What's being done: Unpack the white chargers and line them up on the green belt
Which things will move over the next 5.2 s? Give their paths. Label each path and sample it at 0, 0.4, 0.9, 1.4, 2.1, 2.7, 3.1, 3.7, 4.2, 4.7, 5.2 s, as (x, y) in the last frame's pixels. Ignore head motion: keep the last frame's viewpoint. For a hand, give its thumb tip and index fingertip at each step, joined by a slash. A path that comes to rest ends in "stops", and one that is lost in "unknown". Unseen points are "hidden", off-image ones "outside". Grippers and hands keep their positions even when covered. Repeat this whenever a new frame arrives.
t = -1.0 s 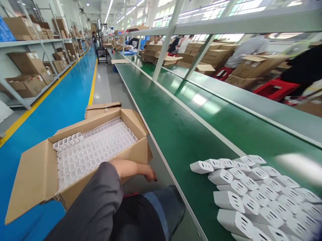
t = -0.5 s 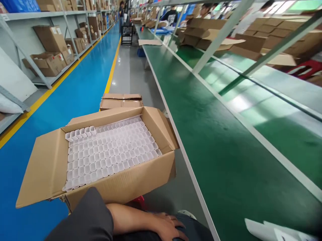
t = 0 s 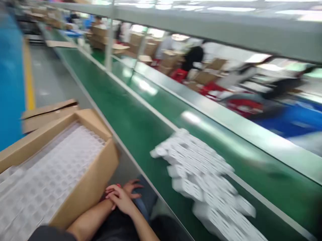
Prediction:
left hand: (144, 199)/(139, 190) (123, 166)/(120, 159) (113, 150)/(105, 148) (120, 161)/(110, 157) outside outside outside (226, 234)/(241, 226) outside outside outside
right hand: (107, 199)/(104, 194) (135, 206)/(129, 200) (144, 202)/(137, 199) (140, 202)/(134, 198) outside outside outside outside outside outside outside

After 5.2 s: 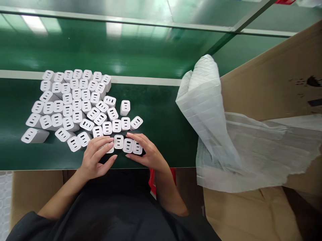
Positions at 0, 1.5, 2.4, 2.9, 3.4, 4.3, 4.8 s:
white charger: (119, 141) (151, 135) (186, 129) stops
row of four white chargers: (121, 145) (115, 146) (115, 149) stops
left hand: (113, 153)/(113, 144) (90, 157)/(83, 148) (97, 159)/(97, 153) (110, 137)/(115, 129) (111, 136)/(119, 125) (105, 136)/(112, 124) (104, 137)/(111, 123)
right hand: (127, 154)/(127, 134) (149, 141)/(163, 124) (116, 157)/(109, 151) (135, 130)/(134, 116) (130, 134)/(122, 125) (136, 135)/(132, 117) (135, 133)/(134, 115)

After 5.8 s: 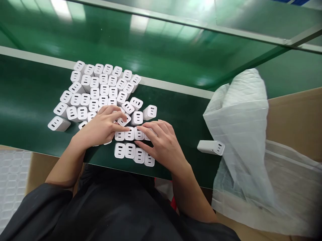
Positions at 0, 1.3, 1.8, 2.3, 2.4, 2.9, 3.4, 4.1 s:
row of four white chargers: (134, 154) (134, 154) (134, 154) (139, 160) stops
row of three white chargers: (139, 133) (149, 135) (149, 140) (144, 144) stops
pair of white chargers: (125, 134) (211, 139) stops
left hand: (114, 126)/(128, 132) (118, 136)/(125, 128) (124, 160)/(131, 142) (130, 165)/(136, 147) (130, 168)/(134, 149) (122, 166)/(121, 155) (121, 169)/(125, 157) (127, 169)/(128, 151)
right hand: (137, 139)/(134, 126) (178, 144)/(183, 126) (156, 153)/(152, 138) (147, 172)/(153, 145) (147, 177)/(161, 145) (151, 171)/(167, 143) (150, 167)/(163, 143) (154, 170)/(158, 159)

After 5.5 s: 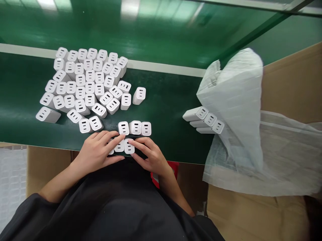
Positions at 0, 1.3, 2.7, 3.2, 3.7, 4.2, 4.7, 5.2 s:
row of four white chargers: (125, 147) (84, 149) outside outside outside stops
row of three white chargers: (135, 128) (135, 128) (135, 128) (135, 128) (135, 128) (135, 128) (137, 126) (115, 137)
left hand: (123, 155)/(123, 135) (69, 128)/(94, 134) (45, 230)/(48, 223) (38, 238)/(41, 224) unknown
right hand: (133, 151)/(127, 140) (82, 170)/(63, 143) outside outside outside (84, 165)/(69, 166) (151, 140)/(151, 126) (133, 157)/(144, 138)

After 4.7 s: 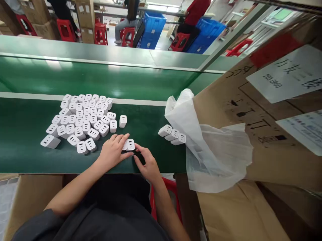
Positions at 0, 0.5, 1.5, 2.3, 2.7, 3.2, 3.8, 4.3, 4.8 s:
row of three white chargers: (125, 144) (107, 152) (41, 199) outside outside outside outside outside outside
left hand: (132, 151)/(129, 135) (97, 133)/(114, 138) outside outside outside outside outside outside outside
right hand: (137, 155)/(135, 142) (122, 166)/(125, 145) (16, 220)/(14, 204) outside outside outside outside outside outside

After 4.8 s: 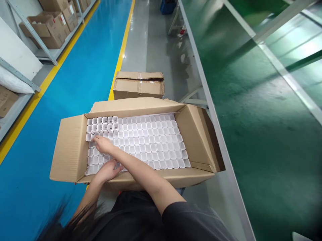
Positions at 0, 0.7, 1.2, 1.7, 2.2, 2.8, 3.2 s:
right hand: (98, 144)/(94, 142) (164, 184)/(160, 171) unknown

